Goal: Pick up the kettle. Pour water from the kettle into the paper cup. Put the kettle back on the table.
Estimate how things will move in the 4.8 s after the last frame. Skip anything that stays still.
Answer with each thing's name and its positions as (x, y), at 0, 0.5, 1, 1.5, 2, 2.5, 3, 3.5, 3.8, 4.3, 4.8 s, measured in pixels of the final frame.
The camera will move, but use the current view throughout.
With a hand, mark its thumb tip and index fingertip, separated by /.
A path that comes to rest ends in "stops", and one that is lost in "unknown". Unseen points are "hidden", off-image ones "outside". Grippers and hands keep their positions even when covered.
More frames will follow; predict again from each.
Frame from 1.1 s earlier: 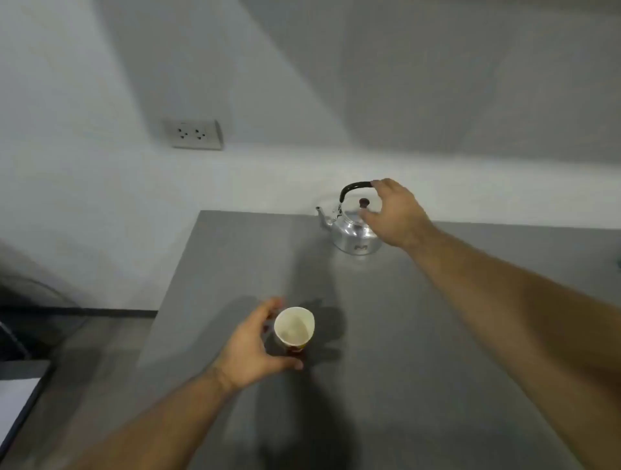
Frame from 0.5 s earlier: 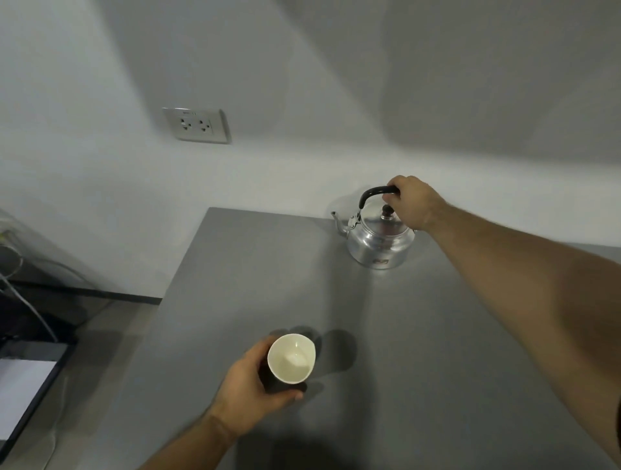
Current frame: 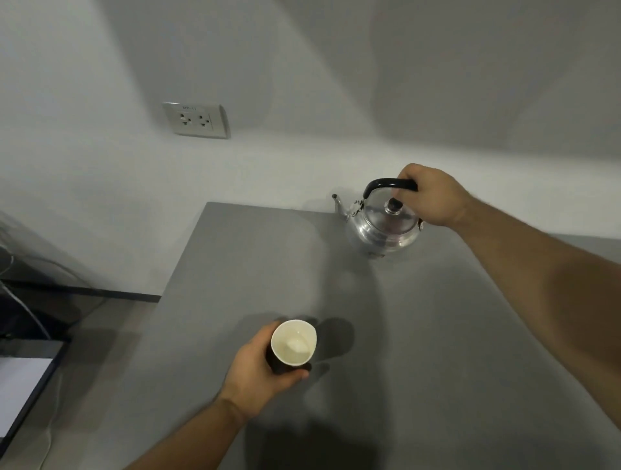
silver kettle with black handle: (385, 225) (390, 327) (396, 391) (396, 390) (387, 384) (394, 383) (394, 383) (398, 382) (396, 381) (381, 384) (390, 305)
left hand: (306, 375)/(291, 326) (305, 376)/(289, 334) (300, 374)/(284, 338) (300, 376)/(287, 340) (300, 376)/(288, 338) (300, 376)/(287, 338) (300, 375)/(286, 337) (299, 375)/(286, 338) (300, 375)/(287, 338) (299, 378)/(288, 342) (297, 384)/(285, 346)
right hand: (398, 189)/(400, 191) (393, 257)/(393, 249) (362, 331)/(362, 324) (326, 329)/(331, 322) (304, 322)/(311, 317) (306, 320)/(314, 317) (302, 320)/(312, 317) (306, 316)/(316, 313) (304, 315)/(314, 313) (329, 324)/(342, 315) (394, 255)/(408, 262)

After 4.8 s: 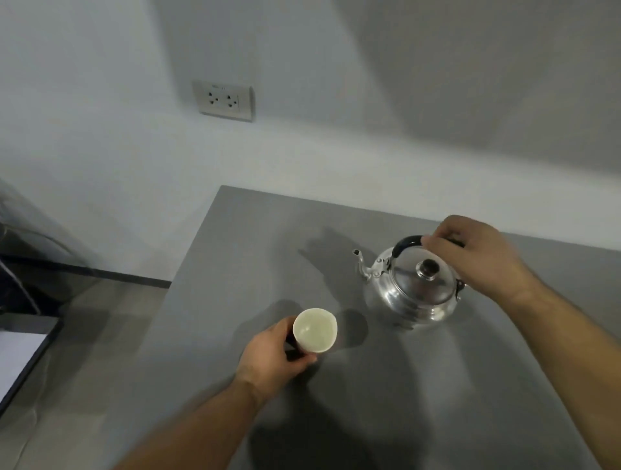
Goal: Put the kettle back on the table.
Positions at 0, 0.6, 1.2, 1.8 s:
silver kettle with black handle: (414, 288) (399, 224) (396, 221) (395, 220)
left hand: (314, 359)/(303, 324) (319, 354)/(316, 311) stops
right hand: (424, 240)/(435, 248) (410, 177)/(418, 189) (404, 170)/(414, 181) (413, 170)/(411, 173)

